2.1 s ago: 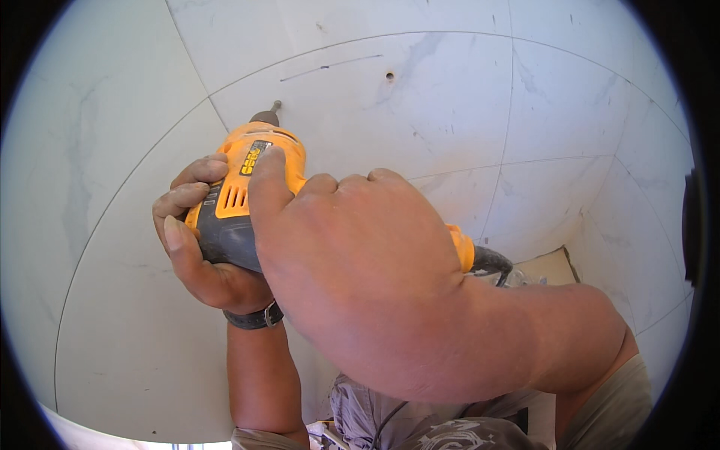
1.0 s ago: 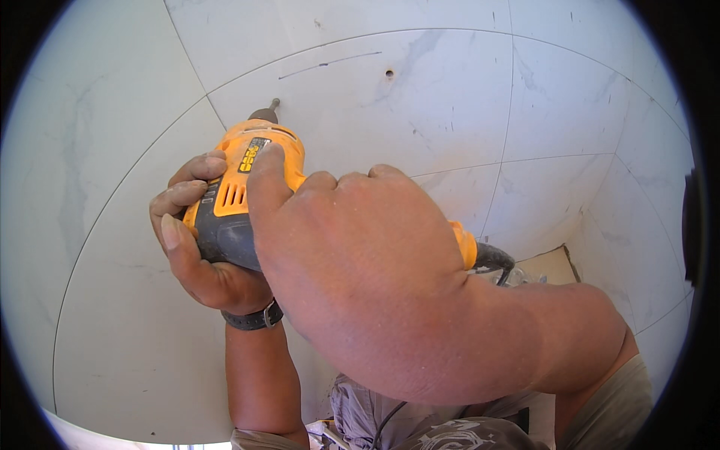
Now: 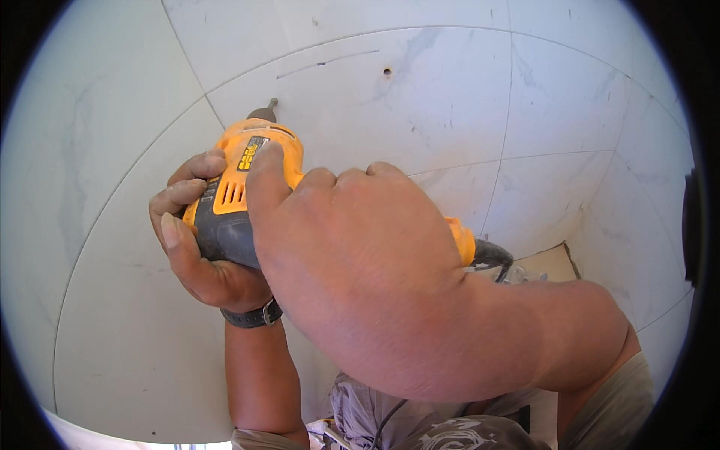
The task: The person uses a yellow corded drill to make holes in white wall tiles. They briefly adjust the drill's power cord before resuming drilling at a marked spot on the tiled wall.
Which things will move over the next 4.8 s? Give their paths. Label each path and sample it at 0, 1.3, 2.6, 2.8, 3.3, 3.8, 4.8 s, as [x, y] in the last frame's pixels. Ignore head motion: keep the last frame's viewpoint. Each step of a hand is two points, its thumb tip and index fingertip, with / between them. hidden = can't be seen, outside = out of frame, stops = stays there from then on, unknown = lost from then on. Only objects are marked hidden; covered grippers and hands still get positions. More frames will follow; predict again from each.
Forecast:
left hand: [163, 226]/[193, 185] [163, 227]/[190, 180] [172, 217]/[202, 186] [183, 197]/[206, 174] [196, 190]/[204, 168] stops
right hand: [319, 265]/[294, 178] [319, 263]/[292, 173] [300, 255]/[281, 162] [289, 263]/[273, 160] [276, 268]/[272, 175] [268, 278]/[275, 194] [284, 277]/[278, 188]

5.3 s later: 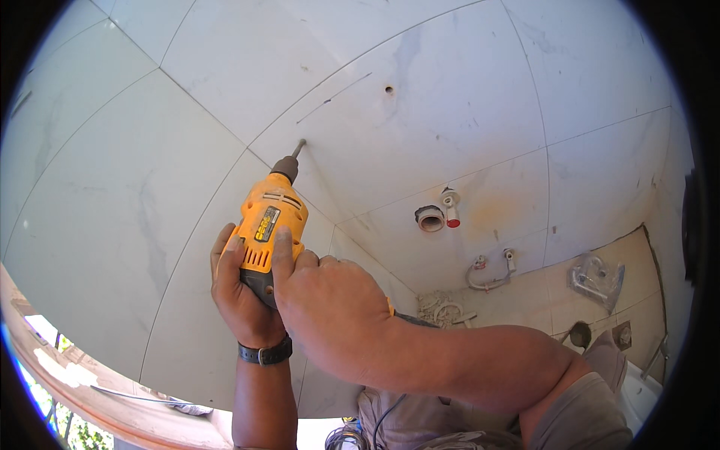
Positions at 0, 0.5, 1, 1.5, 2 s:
yellow corded drill: [270, 225] [272, 225] [273, 219] [266, 252] [219, 370]
left hand: [230, 245]/[240, 225] [239, 236]/[245, 216] [244, 236]/[260, 218] [234, 278]/[249, 252] [199, 401]/[206, 365]
right hand: [292, 299]/[293, 236] [306, 301]/[297, 228] [300, 291]/[292, 226] [311, 345]/[294, 263] [400, 389]/[375, 329]

